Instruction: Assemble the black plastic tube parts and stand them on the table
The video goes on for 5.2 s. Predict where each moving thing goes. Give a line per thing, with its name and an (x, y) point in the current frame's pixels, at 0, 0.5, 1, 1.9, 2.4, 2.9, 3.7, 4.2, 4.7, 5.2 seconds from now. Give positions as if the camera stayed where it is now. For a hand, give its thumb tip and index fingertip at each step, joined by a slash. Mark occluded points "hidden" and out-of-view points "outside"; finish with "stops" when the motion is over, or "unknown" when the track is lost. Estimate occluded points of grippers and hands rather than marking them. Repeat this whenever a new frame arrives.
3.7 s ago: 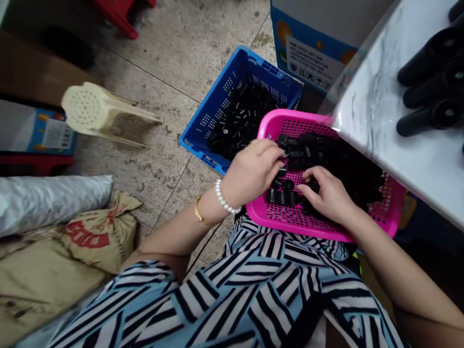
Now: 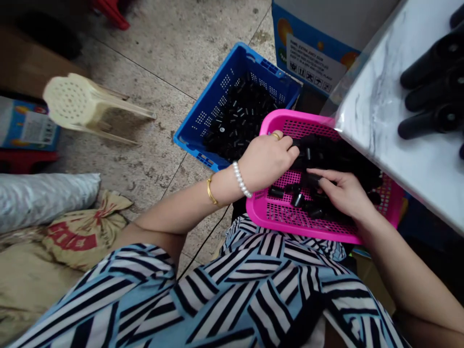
black plastic tube: hidden (300, 156) (306, 181) (303, 194) (297, 215) (283, 231) (298, 211) (307, 209) (311, 212) (341, 221)
short black tube cap: (312, 180) (319, 175) (330, 185) (323, 192) (314, 220) (300, 235) (308, 209) hidden hidden hidden
short black tube piece: hidden hidden (329, 203) hidden hidden hidden (328, 204) (318, 218) (344, 224) (378, 242)
left hand: (291, 153)/(287, 156) (290, 154)/(288, 153) (319, 192)/(325, 164) (307, 200)/(315, 184) (311, 227)/(318, 208) (295, 243)/(308, 222) (298, 211)/(315, 199) (309, 221)/(315, 199) (318, 223)/(328, 205) (343, 230)/(353, 211)
right hand: (319, 181)/(307, 172) (318, 171)/(320, 170) (321, 180)/(316, 182) (329, 186)/(319, 180) (311, 219)/(296, 200) (297, 222)/(288, 186) (323, 200)/(314, 192) (310, 215)/(312, 191) (338, 217)/(337, 211) (378, 229)/(367, 207)

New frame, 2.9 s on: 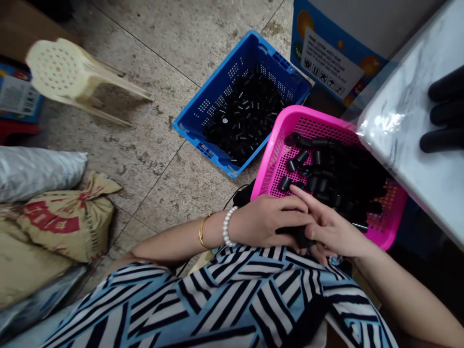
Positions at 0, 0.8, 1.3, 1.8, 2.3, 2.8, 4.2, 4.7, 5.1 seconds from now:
black plastic tube: (291, 232) (308, 213) (315, 211) (322, 215) (353, 227) (372, 239) outside outside outside
short black tube cap: (307, 237) (318, 212) hidden hidden hidden hidden hidden hidden hidden
short black tube piece: hidden (339, 208) (326, 221) (353, 229) (389, 250) (417, 264) outside outside outside
left hand: (302, 245)/(317, 224) (307, 213)/(326, 202) (316, 223)/(323, 201) (326, 226)/(338, 209) (352, 236)/(364, 218) (373, 247)/(390, 231) outside outside unknown
right hand: (308, 225)/(296, 186) (332, 203)/(323, 195) (317, 218)/(320, 193) (347, 222)/(345, 216) (389, 238)/(381, 215) (417, 252)/(414, 225) outside outside (461, 255)/outside

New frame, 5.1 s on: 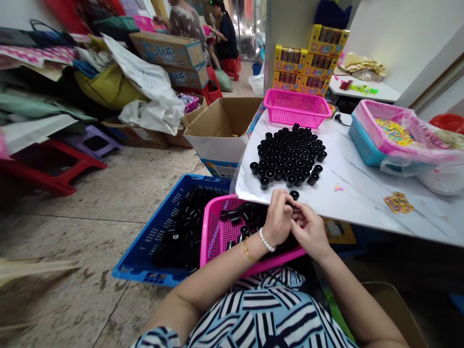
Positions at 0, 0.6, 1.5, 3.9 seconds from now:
black plastic tube: (294, 195) (295, 197) (293, 185) hidden
left hand: (287, 209)/(294, 204) (280, 200)/(277, 195) (258, 185)/(243, 163) (278, 148)/(272, 127)
right hand: (288, 219)/(289, 204) (294, 205)/(296, 199) (298, 190)/(298, 183) unknown

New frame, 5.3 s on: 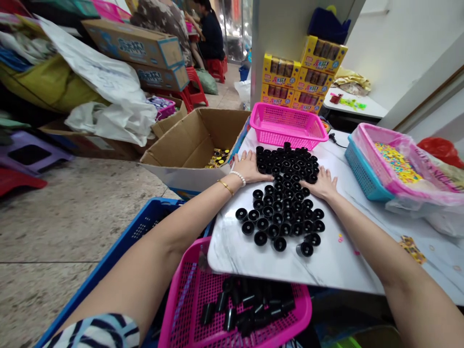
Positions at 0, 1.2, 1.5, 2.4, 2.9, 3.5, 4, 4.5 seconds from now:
bunch of assembled black tubes: (284, 193) (284, 194) (285, 189) (287, 181) stops
assembled black tube: hidden hidden hidden (253, 201) (245, 198) (244, 197) (248, 183) (253, 183)
three assembled black tubes: hidden hidden (283, 238) (283, 238) (283, 238) (275, 235) (333, 174) (333, 182)
left hand: (273, 178)/(256, 151) (261, 241)/(241, 185) (268, 228)/(252, 179) (267, 213)/(253, 186) (249, 204)/(248, 196) (252, 202)/(243, 193) (253, 188)/(252, 178) (259, 216)/(254, 187)
right hand: (301, 182)/(318, 165) (290, 239)/(329, 208) (291, 229)/(319, 199) (290, 219)/(323, 189) (295, 226)/(328, 193) (264, 247)/(267, 228) (328, 171)/(333, 170) (335, 184)/(333, 183)

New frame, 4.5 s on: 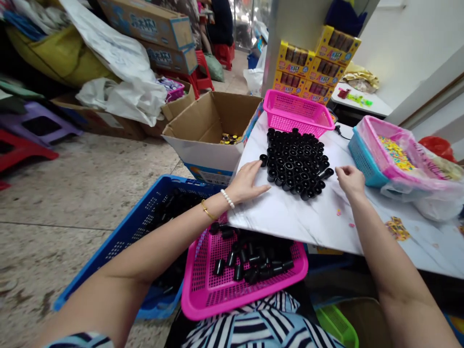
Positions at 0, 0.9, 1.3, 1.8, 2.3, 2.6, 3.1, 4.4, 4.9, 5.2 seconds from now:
three assembled black tubes: (334, 168) (334, 181) (332, 172) hidden hidden hidden hidden hidden hidden hidden
black flared tube: hidden hidden hidden hidden hidden hidden (209, 302) (196, 291) (185, 280) (193, 279)
left hand: (268, 187)/(264, 163) (208, 245)/(212, 231) (209, 270)/(213, 259) (243, 323)/(237, 303) (235, 342)/(230, 334) outside/(225, 338) (209, 293)/(213, 285) (207, 295)/(201, 281) (200, 284)/(189, 272) unknown
right hand: (336, 166)/(334, 167) (332, 184)/(340, 165) (335, 174)/(340, 167) unknown

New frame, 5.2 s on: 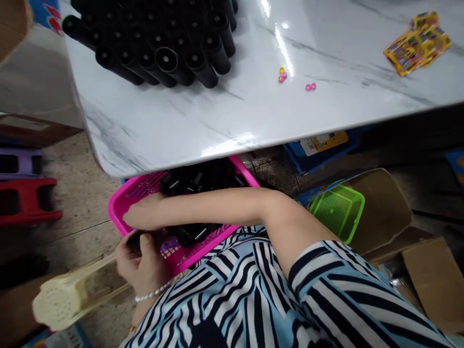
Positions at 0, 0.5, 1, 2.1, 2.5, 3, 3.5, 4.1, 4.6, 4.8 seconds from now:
black flared tube: (143, 236) (152, 232) (175, 237) (172, 239) (179, 240) (154, 246) (166, 245) (162, 236) (181, 238) (191, 246)
short black tube piece: hidden hidden (185, 224) (168, 233) hidden hidden hidden hidden hidden hidden
short black tube cap: hidden hidden hidden hidden hidden (180, 202) (174, 198) (151, 221) (173, 232) (192, 236)
right hand: (142, 221)/(148, 225) (178, 220)/(184, 217) (192, 231)/(180, 222) (175, 232)/(160, 228) (181, 250)/(157, 245) (181, 201)/(181, 196) (171, 199)/(171, 194) (149, 222)/(155, 217) (178, 238)/(175, 236) (185, 243)/(185, 245)

